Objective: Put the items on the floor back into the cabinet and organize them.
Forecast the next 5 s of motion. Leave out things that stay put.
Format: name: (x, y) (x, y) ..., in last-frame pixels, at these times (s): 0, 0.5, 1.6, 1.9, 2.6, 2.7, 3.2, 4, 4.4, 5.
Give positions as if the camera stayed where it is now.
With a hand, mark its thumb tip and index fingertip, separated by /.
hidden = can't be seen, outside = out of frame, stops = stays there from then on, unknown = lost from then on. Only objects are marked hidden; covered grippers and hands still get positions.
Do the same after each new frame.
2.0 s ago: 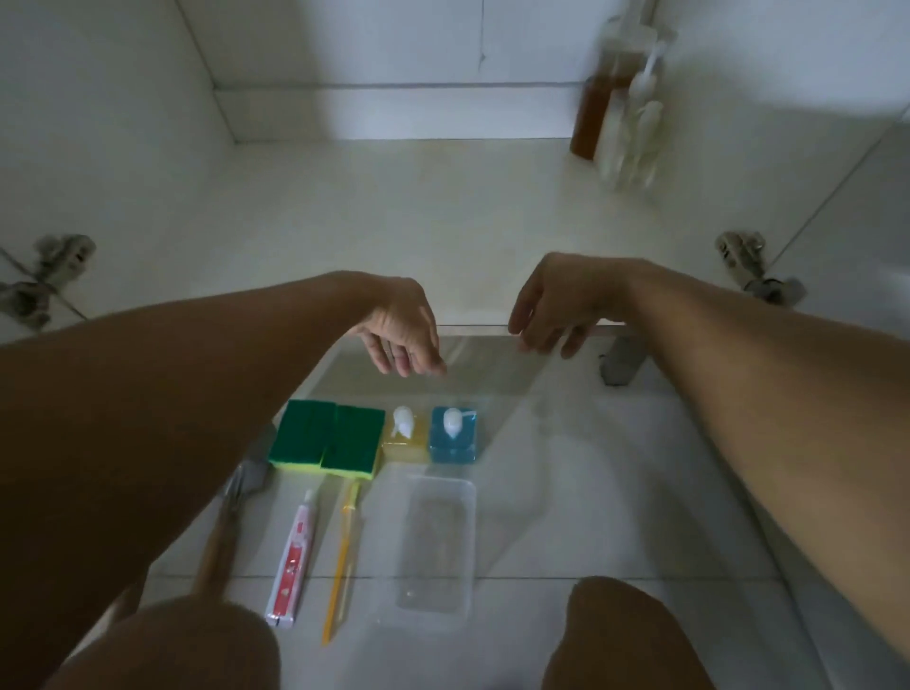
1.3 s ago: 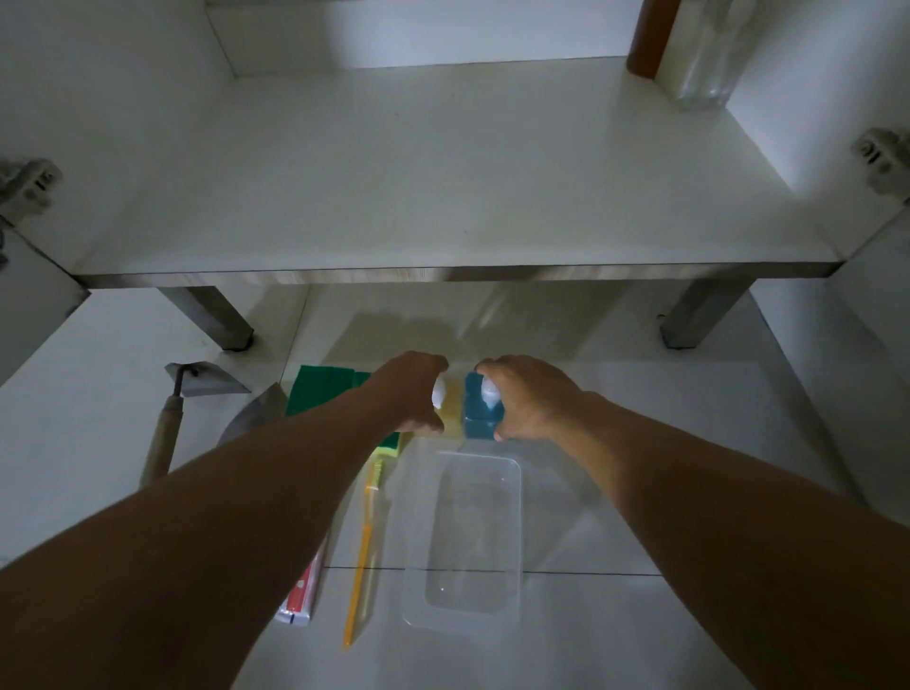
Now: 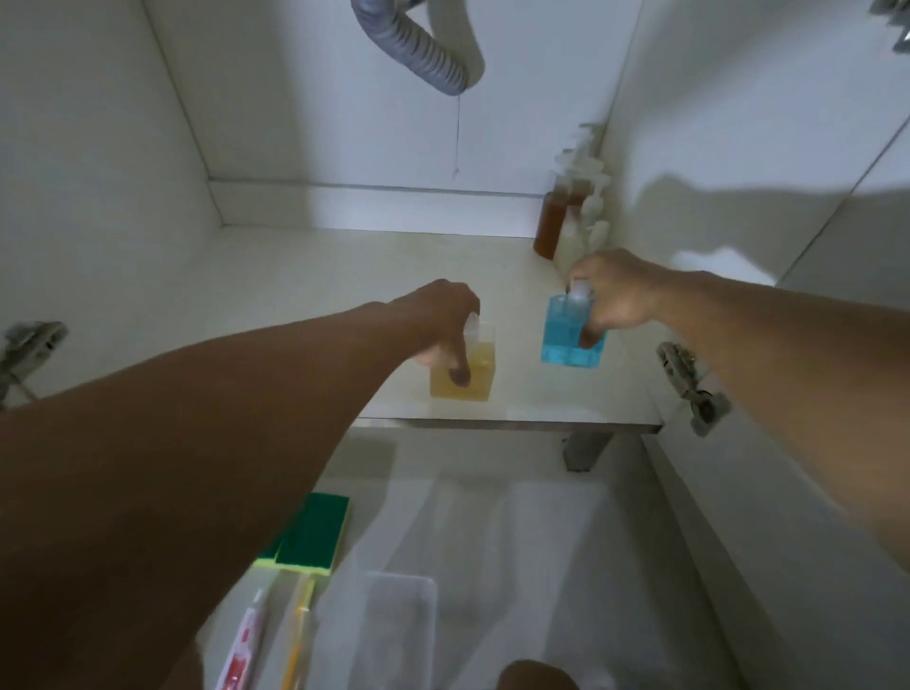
yellow square pump bottle: (465, 367) (529, 335) (603, 316) (611, 317) (602, 318) stops
blue square pump bottle: (572, 331) (579, 307) (584, 284) stops
left hand: (475, 383)/(476, 312) (538, 344)/(531, 297) (610, 328)/(587, 314) (609, 328)/(581, 304) (597, 340)/(573, 292) (596, 339)/(573, 291) (596, 337)/(572, 292) (456, 408)/(429, 369) (391, 517)/(366, 462) (248, 641)/(239, 581)
right hand: (580, 348)/(576, 308) (591, 322)/(585, 279) (611, 234)/(604, 229) (601, 225)/(592, 222) (566, 247)/(559, 229) (563, 245)/(558, 218) (566, 247)/(555, 237) (546, 359)/(544, 341) (493, 471)/(510, 490) (392, 584)/(404, 594)

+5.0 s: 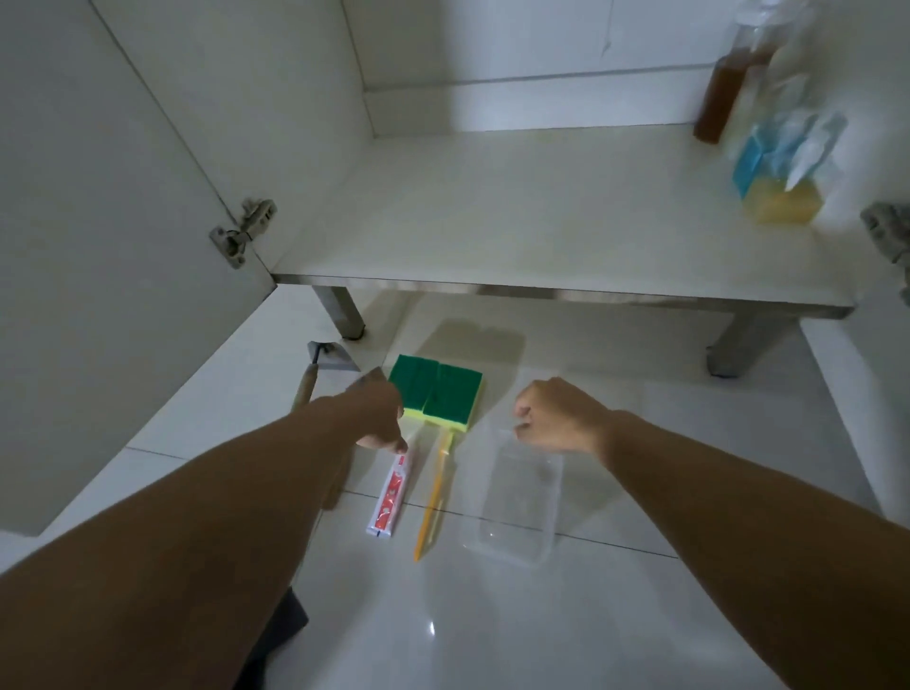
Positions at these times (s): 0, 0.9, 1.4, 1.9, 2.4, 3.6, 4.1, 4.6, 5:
green and yellow sponge: (412, 386) (416, 389) (414, 326) (526, 197) (597, 171) (626, 129) (619, 127) stops
green and yellow sponge: (454, 396) (447, 392) (504, 309) (624, 184) (658, 157) (662, 125) stops
left hand: (410, 446)/(401, 408) (401, 417)/(431, 356) (398, 341)/(440, 306) (525, 226)/(540, 166) (601, 195)/(614, 147) (617, 139)/(629, 115) (576, 141)/(575, 125) (397, 290)/(384, 287) (304, 397)/(297, 379)
right hand: (526, 426)/(537, 436) (454, 423)/(458, 375) (511, 326)/(506, 289) (631, 210)/(621, 163) (666, 175)/(658, 136) (692, 119)/(677, 121) (633, 145)/(631, 136) (430, 258)/(437, 251) (348, 396)/(361, 393)

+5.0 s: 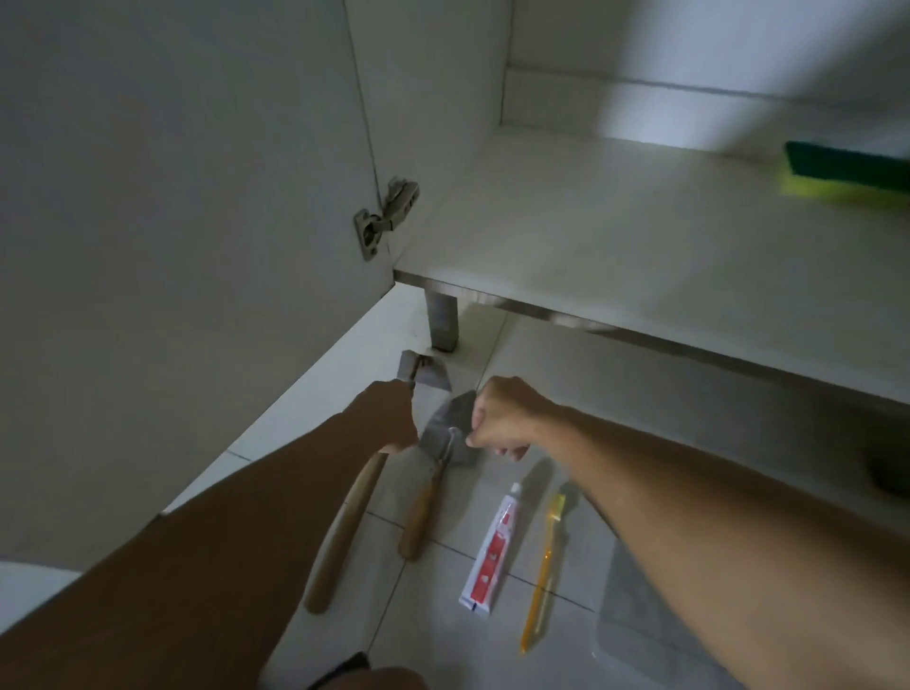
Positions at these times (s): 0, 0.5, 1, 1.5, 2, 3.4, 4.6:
small hoe with long wooden handle: (361, 491) (379, 447) (349, 485) (331, 433) (533, 253) (693, 179) (712, 182)
trowel with wooden handle: (438, 469) (447, 462) (461, 446) (500, 378) (666, 242) (744, 206) (760, 192)
left hand: (415, 428)/(403, 401) (386, 459)/(379, 445) (376, 464)/(362, 447) (371, 414)/(363, 386) (550, 257)/(530, 244) (706, 170)/(686, 161) (745, 151)/(701, 137)
right hand: (469, 438)/(481, 435) (423, 480)/(447, 459) (441, 479)/(457, 474) (488, 417)/(503, 408) (672, 258)/(690, 241) (742, 196)/(761, 190) (760, 172)/(785, 182)

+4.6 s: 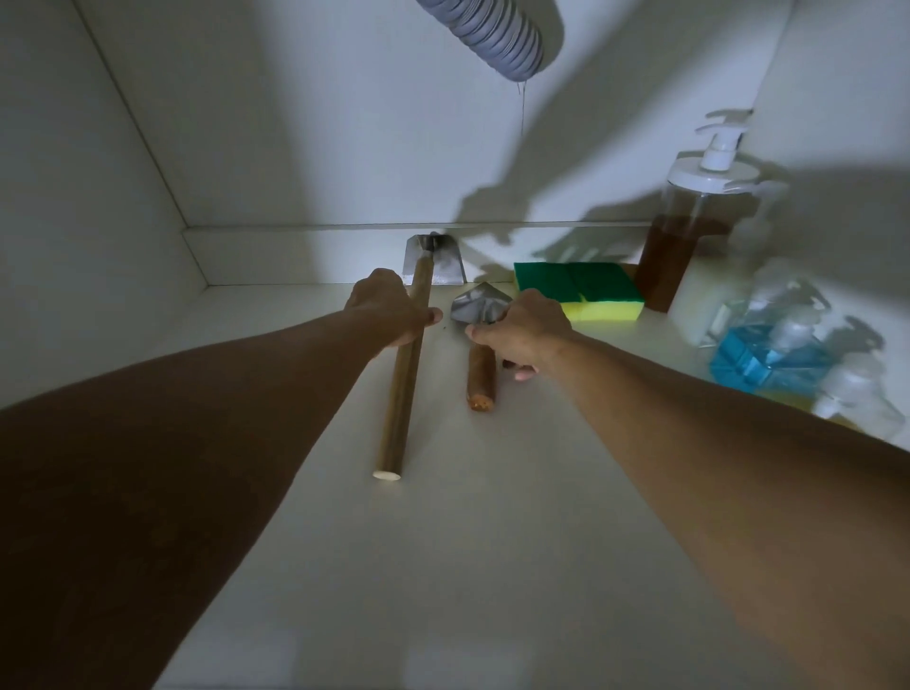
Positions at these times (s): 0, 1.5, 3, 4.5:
left hand: (443, 305)/(399, 291) outside outside outside
right hand: (468, 325)/(496, 332) outside outside outside

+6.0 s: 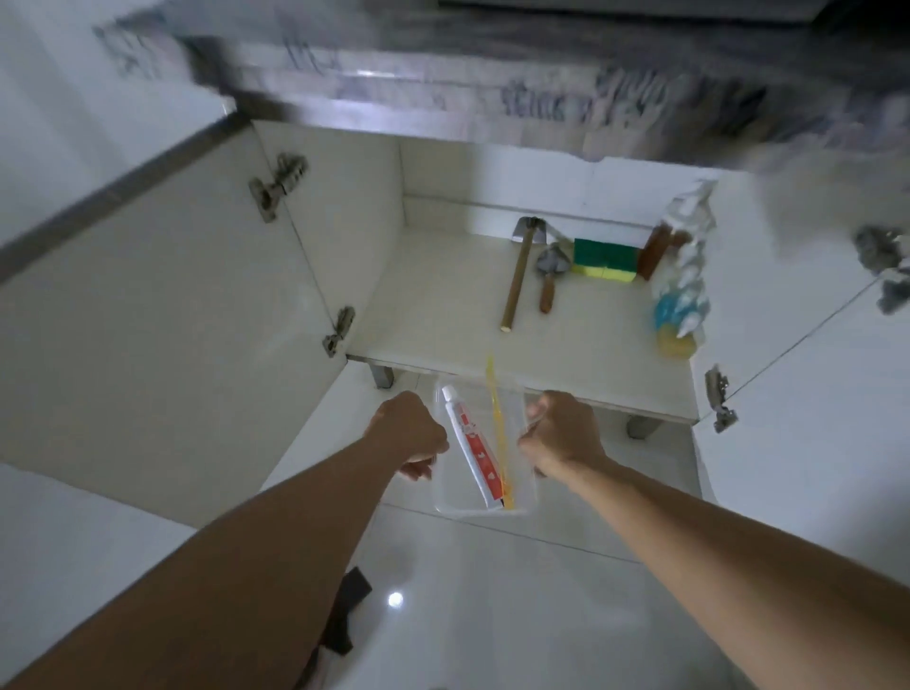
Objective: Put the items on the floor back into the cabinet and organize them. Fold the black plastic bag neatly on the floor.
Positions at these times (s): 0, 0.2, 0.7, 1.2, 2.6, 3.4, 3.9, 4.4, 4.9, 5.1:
red and white toothpaste tube: (473, 448) (431, 399) (237, 63) outside outside outside hidden hidden hidden hidden
yellow toothbrush: (499, 434) (463, 374) (302, 38) outside outside outside hidden hidden hidden hidden
clear plastic container: (485, 447) (442, 398) (237, 35) outside outside outside hidden hidden hidden hidden
black plastic bag: (341, 615) (341, 615) (341, 615) (341, 615) (341, 615) (341, 615) (341, 615) (259, 639) (272, 606) (274, 585)
left hand: (440, 443)/(430, 455) (388, 387)/(372, 404) outside/(110, 25) outside outside (148, 570)/(138, 550) (208, 682)/(210, 649) (221, 655)/(235, 640) (198, 651)/(207, 631) (174, 650)/(182, 636)
right hand: (535, 441)/(531, 420) (514, 388)/(506, 368) (332, 21)/outside outside outside (222, 480)/(261, 445) (279, 612)/(295, 597) (273, 661)/(275, 627) (273, 590)/(263, 593) (276, 573)/(269, 575)

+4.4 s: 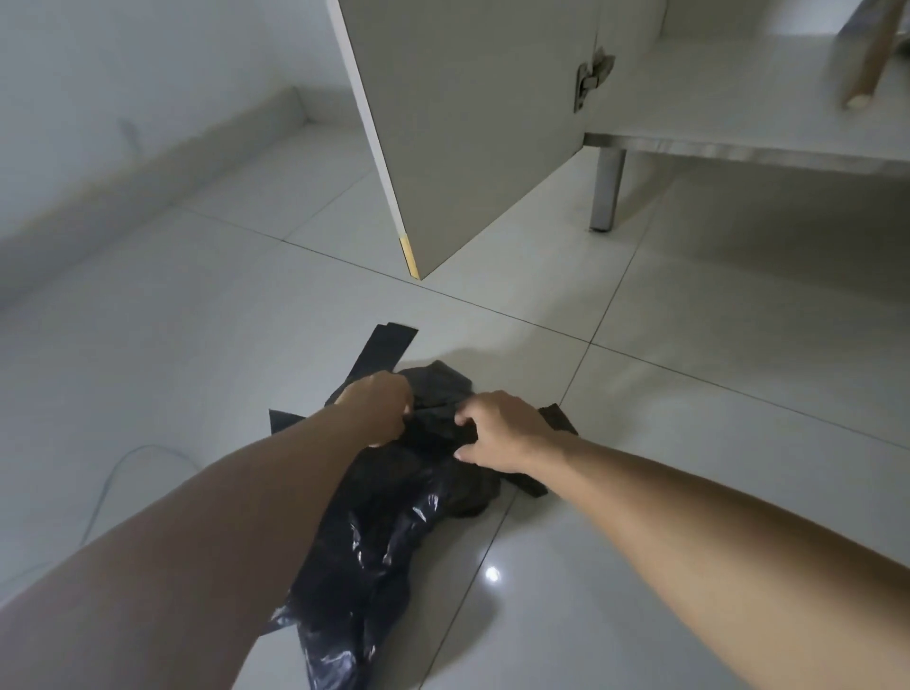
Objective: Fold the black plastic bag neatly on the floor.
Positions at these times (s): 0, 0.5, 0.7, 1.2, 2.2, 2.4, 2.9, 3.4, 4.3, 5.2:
black plastic bag: (391, 512) (408, 491) (415, 473) (409, 420) (549, 281) (656, 269) (792, 306) (828, 413) (837, 458) (819, 518)
left hand: (394, 423)/(409, 417) (372, 400)/(382, 387) (350, 380)/(359, 372) (332, 340)/(341, 327) (460, 308)/(474, 291) (580, 348)/(604, 304) (778, 417)/(816, 384) (672, 500)/(684, 449) (694, 532)/(688, 447) (731, 575)/(700, 455)
right hand: (455, 453)/(458, 419) (476, 349)/(460, 354) (486, 324)/(474, 329) (527, 302)/(504, 303) (628, 202)/(611, 218) (700, 160)/(701, 189) (834, 346)/(851, 345) outside (867, 597)/(902, 534) (845, 575)/(887, 524)

